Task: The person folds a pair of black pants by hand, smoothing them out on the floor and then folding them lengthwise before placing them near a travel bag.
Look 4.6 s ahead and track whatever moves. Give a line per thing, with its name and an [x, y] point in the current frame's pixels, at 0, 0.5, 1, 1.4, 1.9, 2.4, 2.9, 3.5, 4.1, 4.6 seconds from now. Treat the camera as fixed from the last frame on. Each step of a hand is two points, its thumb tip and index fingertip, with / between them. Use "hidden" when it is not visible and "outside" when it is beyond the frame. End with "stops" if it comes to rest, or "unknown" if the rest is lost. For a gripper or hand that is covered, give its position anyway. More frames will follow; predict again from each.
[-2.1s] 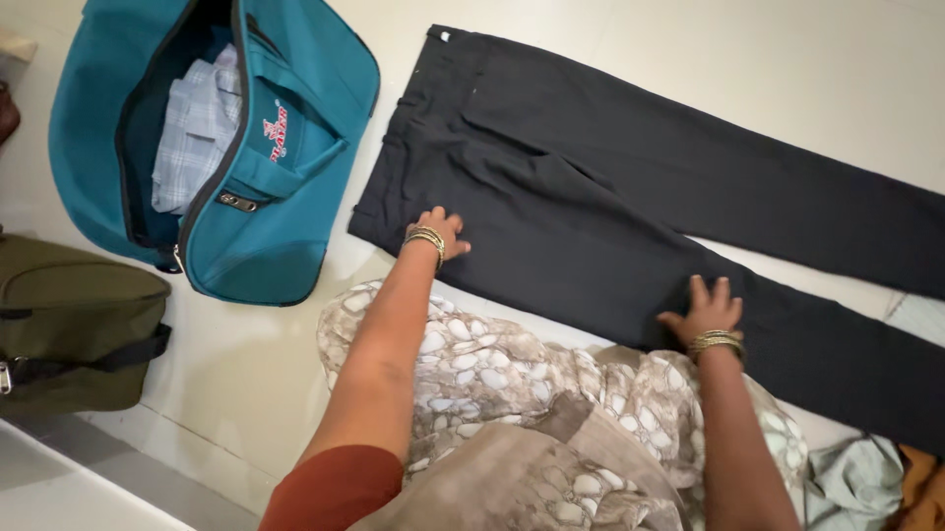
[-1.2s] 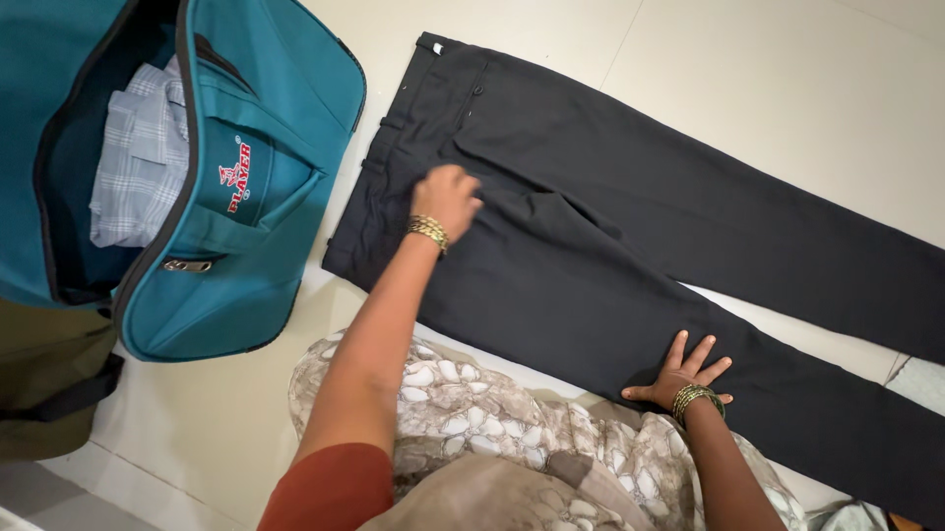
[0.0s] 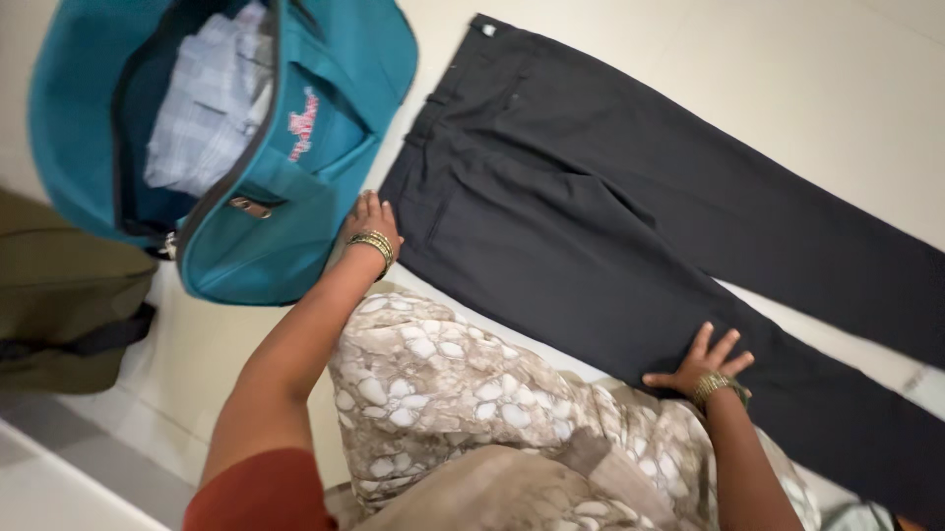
left hand: [408, 234]/[393, 194] [532, 313]/[536, 251] [519, 282]/[522, 227] [553, 302]/[550, 242] [509, 284]/[516, 235] [481, 253]/[461, 203] [516, 254]/[494, 212] [578, 190]/[570, 161] [594, 186]/[582, 142] [572, 139]/[562, 96]
right hand: [642, 377]/[707, 320] [583, 343]/[607, 301] [701, 359]/[741, 333] [679, 396]/[717, 340] [777, 417]/[782, 402] [860, 466]/[893, 470] [796, 385]/[840, 372] [804, 295]/[842, 286] [686, 237]/[724, 207] [801, 243]/[849, 235]

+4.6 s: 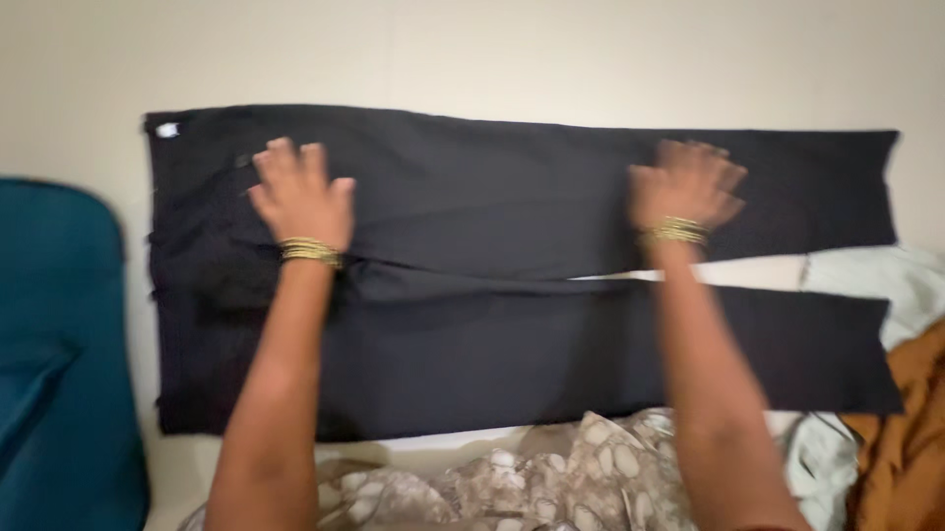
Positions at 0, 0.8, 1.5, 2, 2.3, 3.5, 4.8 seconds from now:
black pants: [502, 276] [502, 276] [512, 251] [505, 318] [518, 360] [493, 383] [502, 341]
left hand: [352, 187]/[315, 150] [269, 140]/[227, 98] [201, 116]/[189, 102] [162, 329]/[164, 322] [223, 370]/[234, 372] [246, 394]/[243, 361] [332, 362]/[307, 301]
right hand: [629, 175]/[667, 145] [748, 122]/[776, 88] unknown

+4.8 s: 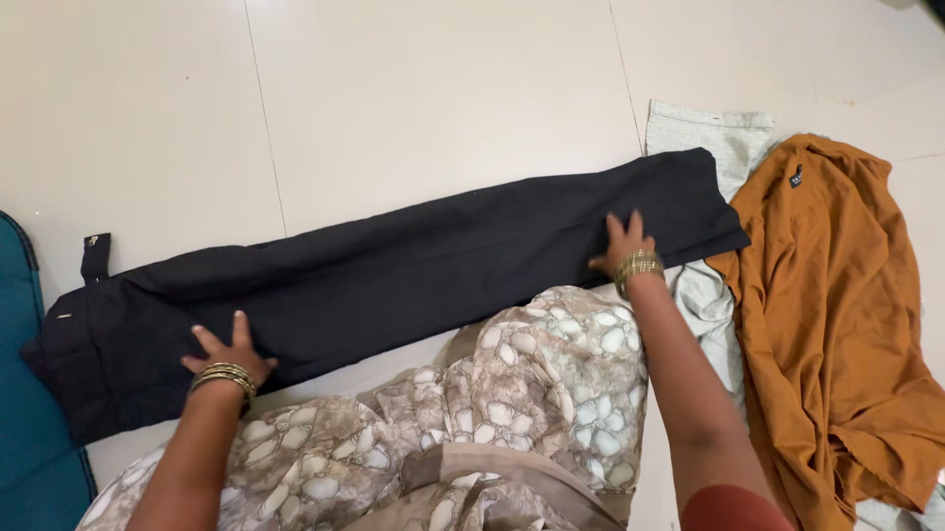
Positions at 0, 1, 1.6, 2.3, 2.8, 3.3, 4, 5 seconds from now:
left hand: [279, 363]/[241, 314] [306, 370]/[287, 342] [357, 397]/[339, 384] [354, 398]/[357, 392] [397, 424]/[375, 424] [376, 448]/[352, 452] [335, 390]/[324, 381] [115, 333]/[69, 332]
right hand: [598, 253]/[620, 214] [566, 267]/[594, 254] [459, 346]/[452, 302] [472, 385]/[480, 349] [479, 374]/[470, 332] [459, 336]/[450, 299] [442, 306]/[439, 286] [422, 296]/[414, 243]

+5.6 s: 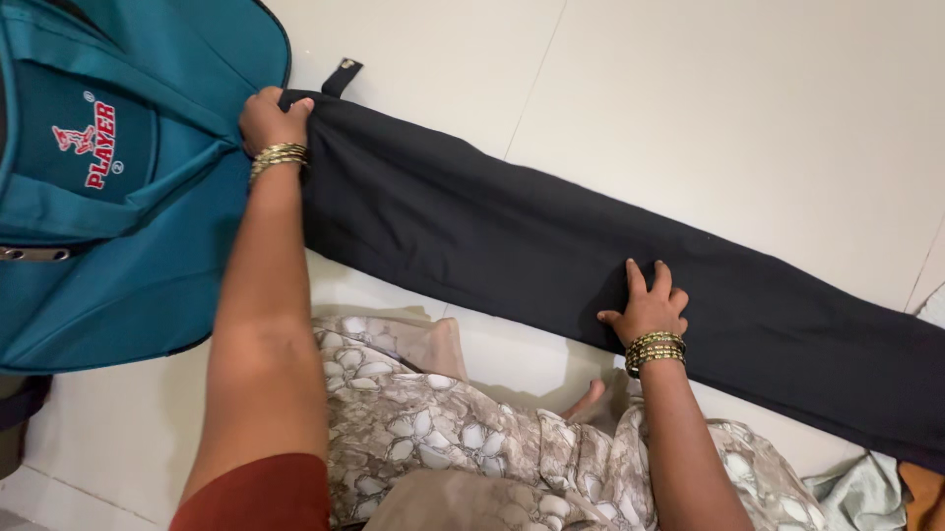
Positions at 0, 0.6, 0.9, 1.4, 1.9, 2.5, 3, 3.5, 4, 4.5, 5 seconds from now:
left hand: [314, 108]/[291, 101] [502, 256]/[496, 205] [494, 236]/[478, 189] [409, 194]/[376, 156] [567, 261]/[571, 220] [381, 190]/[347, 157] [401, 228]/[376, 190] [466, 228]/[453, 181] [579, 245]/[582, 201] [476, 179]/[460, 133] [449, 185]/[417, 140]
right hand: [599, 322]/[630, 264] [556, 297]/[570, 252] [580, 277]/[602, 238] [805, 310]/[848, 300] [589, 262]/[608, 226] [876, 340]/[922, 341] [778, 385]/[810, 361] [781, 316]/[837, 315] [579, 248]/[591, 213] [708, 256]/[736, 229] [833, 322]/[881, 327]

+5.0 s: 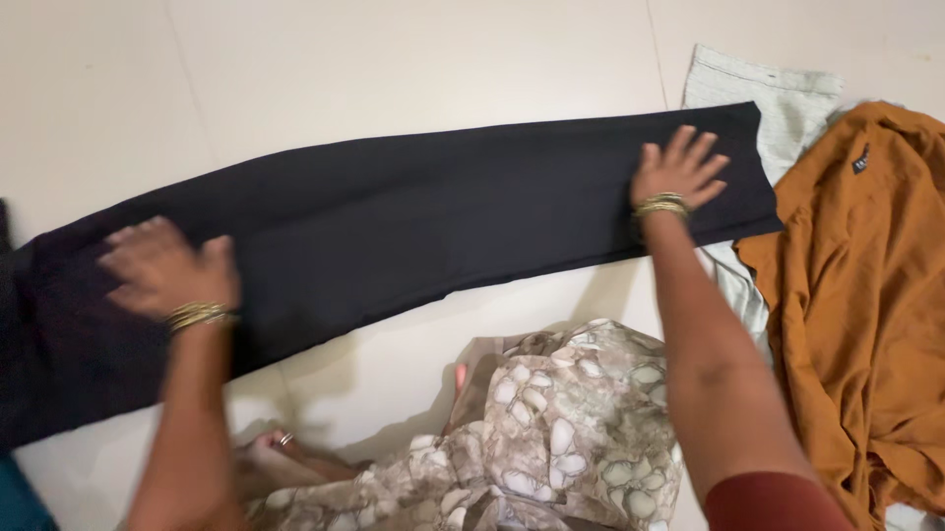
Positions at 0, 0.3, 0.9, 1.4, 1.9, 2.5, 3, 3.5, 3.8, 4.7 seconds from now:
left hand: [224, 241]/[151, 220] [428, 250]/[405, 207] [211, 277]/[151, 259] [379, 250]/[349, 206] [283, 260]/[237, 226] [347, 287]/[313, 248] [341, 254]/[294, 222] [312, 252]/[269, 210] [202, 311]/[143, 290] [254, 354]/[216, 333]
right hand: [648, 147]/[687, 126] [444, 233]/[449, 190] [619, 184]/[649, 151] [428, 241]/[422, 197] [643, 151]/[671, 114] [574, 232]/[581, 192] [569, 189]/[597, 151] [548, 169]/[561, 126] [651, 168]/[688, 142] [506, 319]/[470, 279]

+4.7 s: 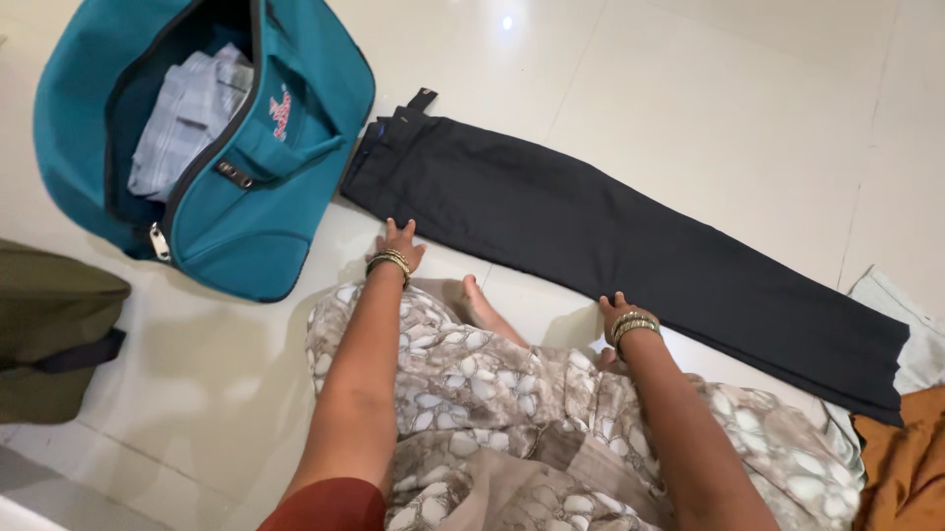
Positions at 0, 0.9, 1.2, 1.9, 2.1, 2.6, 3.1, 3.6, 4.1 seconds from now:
black pants: [620, 243] [620, 243] [620, 243] [620, 243] [582, 231] [598, 220] [593, 230] [594, 223] [581, 292]
left hand: [424, 247]/[410, 220] [382, 204]/[358, 204] [359, 167]/[356, 190] [321, 177]/[309, 200] [334, 172]/[322, 196] [329, 150]/[330, 178] [332, 165]/[335, 171] [358, 139]/[352, 134] [289, 106]/[273, 113]
right hand: [617, 336]/[602, 296] [607, 334]/[596, 297] [597, 343]/[592, 301] [721, 338]/[714, 348] [780, 367]/[783, 378] [836, 363]/[834, 381] [859, 386]/[857, 390] [854, 383]/[871, 386] outside

